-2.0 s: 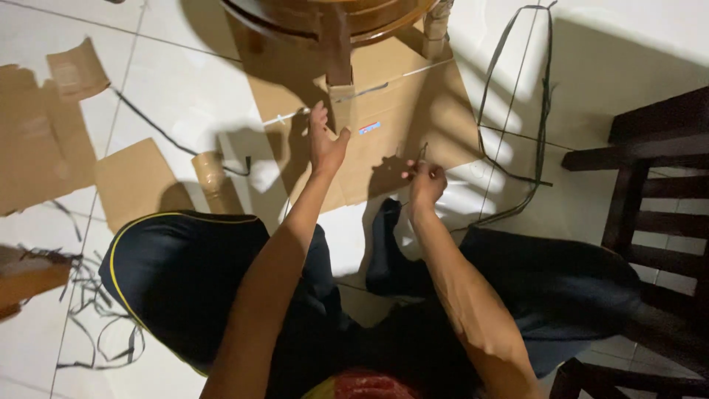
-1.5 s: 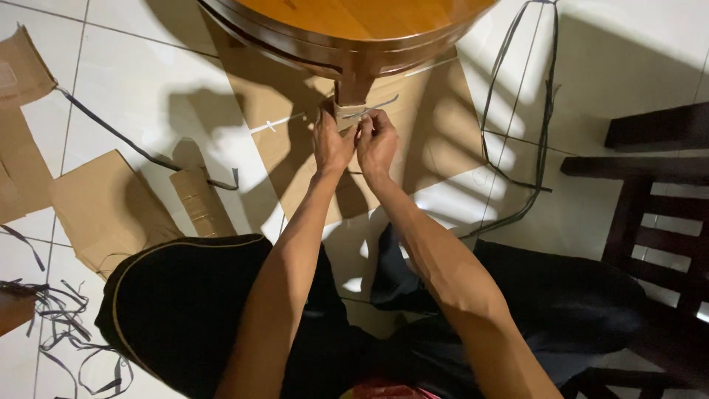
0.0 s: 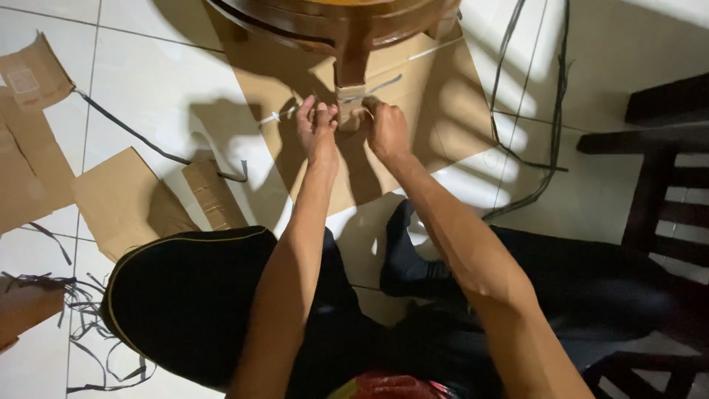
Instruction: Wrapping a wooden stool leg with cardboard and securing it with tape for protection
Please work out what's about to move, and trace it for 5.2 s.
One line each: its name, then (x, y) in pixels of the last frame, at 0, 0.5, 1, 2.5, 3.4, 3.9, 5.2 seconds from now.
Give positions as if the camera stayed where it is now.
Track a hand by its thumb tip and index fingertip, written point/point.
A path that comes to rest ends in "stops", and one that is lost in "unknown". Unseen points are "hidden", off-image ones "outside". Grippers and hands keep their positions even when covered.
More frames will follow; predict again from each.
gray plastic tying strip: (352, 119) (351, 127) (358, 136) (356, 123) (351, 112) (352, 111) (361, 113)
left hand: (322, 105)/(311, 98) (327, 121)/(327, 121) (363, 149)/(367, 146) (343, 128)/(345, 125) (353, 129)/(346, 114) (350, 116)/(342, 118) (334, 124)/(338, 121)
right hand: (361, 114)/(363, 109) (366, 137)/(362, 135) (359, 126)/(350, 127) (366, 125)/(366, 129) (364, 124)/(359, 124) (359, 124)/(358, 123) (384, 108)/(378, 112)

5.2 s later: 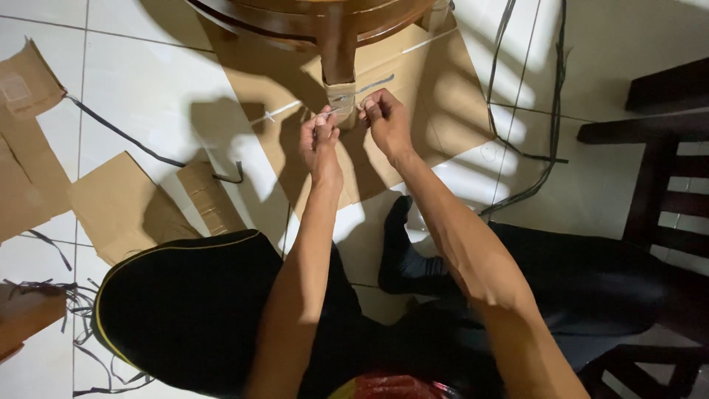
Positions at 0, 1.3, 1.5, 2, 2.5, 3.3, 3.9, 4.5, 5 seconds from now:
gray plastic tying strip: (346, 109) (349, 103) (346, 109) (344, 118) (347, 120) (349, 118) (349, 115) (350, 145) (350, 145)
left hand: (320, 121)/(323, 117) (342, 115)/(333, 115) (342, 115)/(337, 114) (337, 112)/(341, 115) (336, 114)/(342, 122) (342, 119)/(336, 118) (336, 122)/(334, 120) (319, 195)/(310, 192) (248, 282)/(241, 282)
right hand: (369, 102)/(363, 106) (364, 94)/(363, 101) (362, 108)/(359, 103) (349, 127)/(347, 136) (348, 125)/(348, 131) (350, 119)/(347, 118) (363, 107)/(362, 114) (380, 217)/(395, 210) (357, 215)/(373, 195)

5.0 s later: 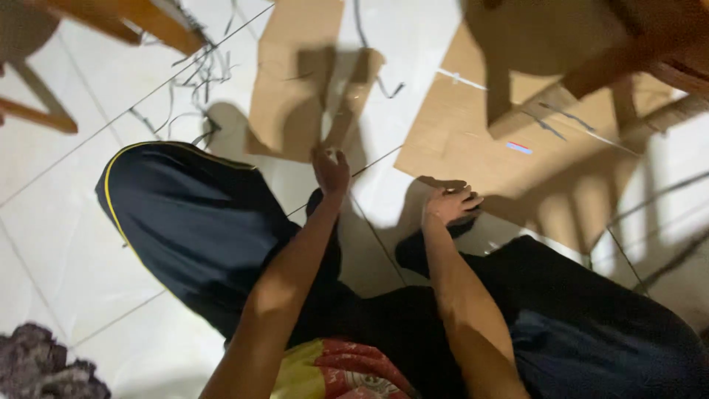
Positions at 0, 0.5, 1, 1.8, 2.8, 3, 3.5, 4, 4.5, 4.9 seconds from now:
gray plastic tying strip: hidden (191, 116) (185, 114) (245, 69) (491, 165) (472, 173) (481, 157) (474, 145) (463, 157) (466, 164)
left hand: (336, 152)/(333, 147) (209, 148)/(211, 146) (199, 132)/(194, 124) (244, 75)/(244, 73) (477, 142)/(477, 110) (484, 142)/(481, 111) (477, 141)/(475, 127) (467, 130)/(472, 131) (450, 167)/(454, 169) (455, 184)/(454, 185)
right hand: (443, 190)/(470, 188) (453, 197)/(472, 196) (427, 183)/(445, 184) (387, 161)/(383, 152) (502, 168)/(500, 162) (503, 140)/(499, 138) (481, 145)/(496, 123) (491, 151)/(496, 155) (465, 158)/(463, 154) (475, 157)/(470, 159)

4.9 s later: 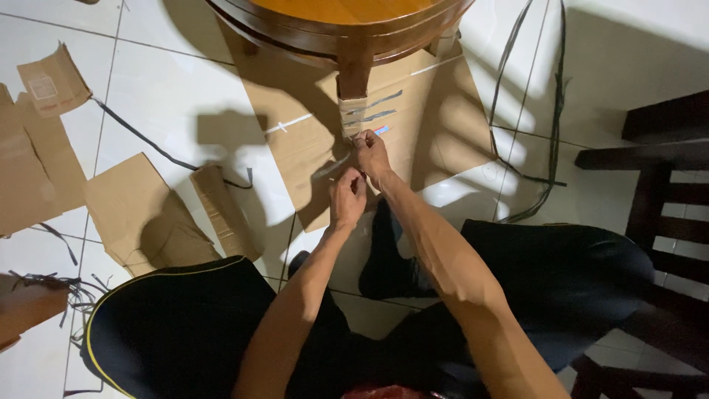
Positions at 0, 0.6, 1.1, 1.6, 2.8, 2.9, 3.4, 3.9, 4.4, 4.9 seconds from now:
gray plastic tying strip: (356, 153) (351, 153) (356, 150) (357, 127) (346, 130) (347, 130) (357, 126) (354, 128) (357, 134) (354, 129)
left hand: (361, 177)/(360, 178) (348, 165)/(349, 166) (356, 157)/(359, 164) (348, 141)/(345, 141) (327, 141)/(328, 145) (327, 140)/(329, 140) (352, 134)/(346, 137) (346, 135)/(342, 136) (348, 136)/(343, 135) (352, 133)/(344, 133)
right hand: (358, 138)/(357, 143) (358, 146)/(359, 142) (359, 156)/(359, 150) (354, 144)/(355, 144) (371, 140)/(374, 125) (371, 139)/(375, 123) (369, 121)/(371, 120) (367, 123)/(368, 124) (360, 145)/(357, 148) (353, 129)/(354, 131)

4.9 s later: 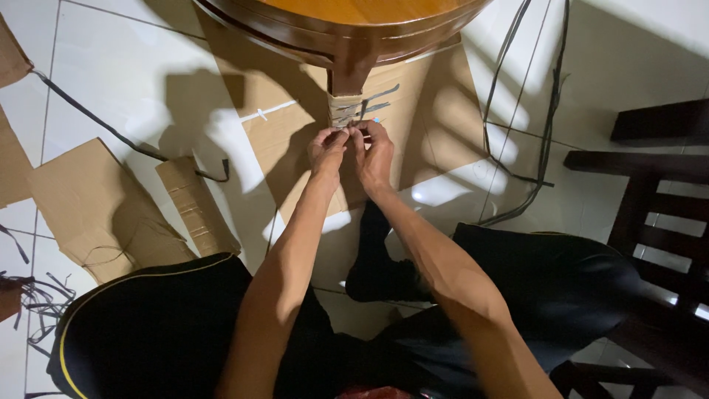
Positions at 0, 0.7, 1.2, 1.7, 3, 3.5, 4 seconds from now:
gray plastic tying strip: (351, 125) (336, 123) (336, 126) (350, 128) (356, 134) stops
left hand: (349, 129)/(341, 128) (346, 131)/(341, 128) (344, 132)/(338, 134) (328, 133)/(333, 143) (211, 273)/(204, 270) (108, 326)/(108, 333) (130, 299)/(105, 307)
right hand: (352, 129)/(353, 130) (348, 141)/(345, 130) (348, 132)/(343, 134) (371, 119)/(366, 124) (350, 223)/(351, 203) (271, 272)/(262, 257) (284, 261)/(274, 241)

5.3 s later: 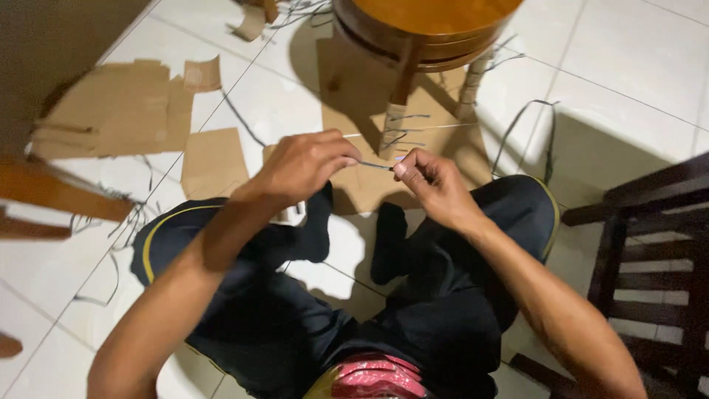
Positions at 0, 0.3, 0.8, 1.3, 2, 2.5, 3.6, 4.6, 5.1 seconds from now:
gray plastic tying strip: (376, 165) (415, 97) (459, 149) (386, 155) (373, 160) (385, 166) (386, 163) (389, 159) (385, 166)
left hand: (351, 162)/(351, 161) (357, 93)/(359, 95) (351, 139)/(353, 137) (381, 160)/(379, 147) (360, 161)/(358, 163) (377, 174)/(377, 174) (382, 176)/(380, 174) (381, 164)/(380, 169) (381, 171)/(376, 176)
right hand: (397, 169)/(397, 179) (473, 105)/(475, 115) (475, 185)/(471, 187) (394, 150)/(391, 153) (376, 155)/(381, 145) (400, 163)/(395, 166) (392, 154)/(393, 159) (385, 162)/(382, 164) (394, 160)/(394, 162)

